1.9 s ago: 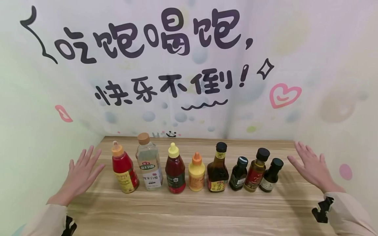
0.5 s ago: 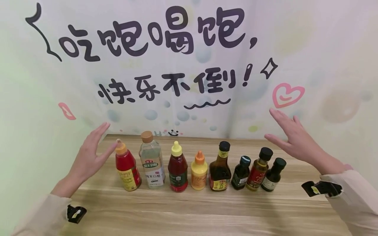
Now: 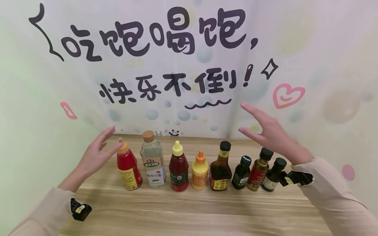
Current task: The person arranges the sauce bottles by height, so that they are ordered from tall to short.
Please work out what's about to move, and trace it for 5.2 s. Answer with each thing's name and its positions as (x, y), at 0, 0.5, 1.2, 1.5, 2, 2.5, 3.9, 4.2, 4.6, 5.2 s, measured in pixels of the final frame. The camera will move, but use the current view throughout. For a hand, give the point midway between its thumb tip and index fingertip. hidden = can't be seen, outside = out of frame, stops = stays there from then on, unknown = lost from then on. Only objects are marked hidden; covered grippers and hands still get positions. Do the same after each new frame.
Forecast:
clear vinegar bottle with tan cap: (153, 161) (153, 161) (153, 161) (153, 161) (153, 161) (153, 160) (153, 159) (153, 151) (154, 142) (157, 142)
left hand: (118, 135) (123, 136) (124, 140) (125, 145) (124, 148) (124, 149) stops
right hand: (240, 117) (201, 116) (161, 124) (151, 131) (144, 138) (145, 139) (145, 140) (145, 131) (148, 122) (151, 122)

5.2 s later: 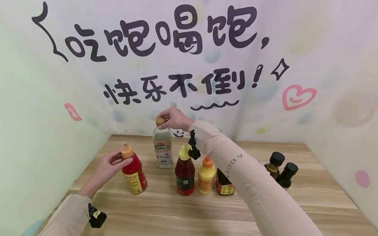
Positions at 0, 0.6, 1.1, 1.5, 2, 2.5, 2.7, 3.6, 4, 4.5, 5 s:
right hand: (157, 125) (155, 122) (157, 118) (163, 113) (180, 118) (206, 129) (215, 134) (228, 150) stops

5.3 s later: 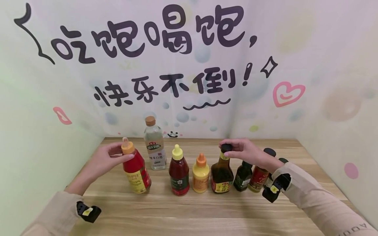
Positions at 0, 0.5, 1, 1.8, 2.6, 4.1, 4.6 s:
red squeeze bottle with orange cap: (136, 168) (146, 165) (157, 159) (174, 147) (177, 145) stops
left hand: (132, 150) (144, 145) (157, 141) (174, 135) (178, 134) (177, 131) (176, 126)

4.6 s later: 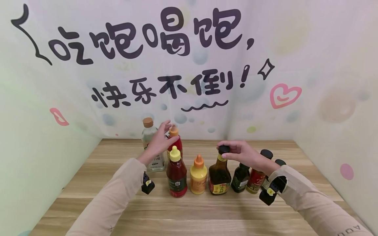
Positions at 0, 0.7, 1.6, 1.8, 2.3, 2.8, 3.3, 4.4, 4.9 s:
dark red squeeze bottle with yellow cap: (177, 174) (177, 174) (177, 174) (177, 174) (177, 174) (177, 174) (176, 174) (178, 168) (184, 163)
left hand: (174, 128) (169, 129) (179, 152) (179, 155) (180, 157) (180, 156) (179, 156) (180, 149) (186, 144)

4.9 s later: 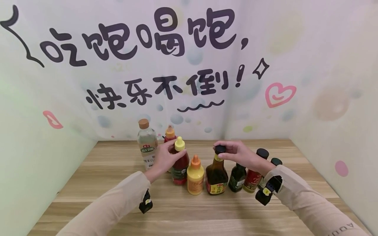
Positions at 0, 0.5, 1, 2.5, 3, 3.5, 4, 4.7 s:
dark red squeeze bottle with yellow cap: (180, 164) (186, 159) (191, 152) (192, 149) stops
left hand: (183, 145) (190, 141) (195, 136) (195, 133) (193, 131) (190, 133) (199, 154) (202, 162)

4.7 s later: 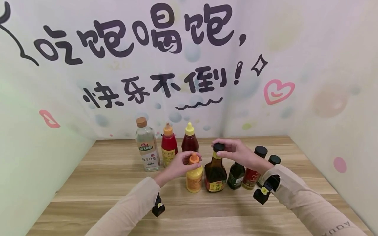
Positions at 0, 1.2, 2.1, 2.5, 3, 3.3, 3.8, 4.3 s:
dark soy sauce bottle with yellow label: (216, 171) (216, 170) (215, 150) (212, 148) stops
right hand: (213, 148) (214, 147) (213, 128) (210, 126) (207, 127) (207, 127) (205, 127) (213, 122)

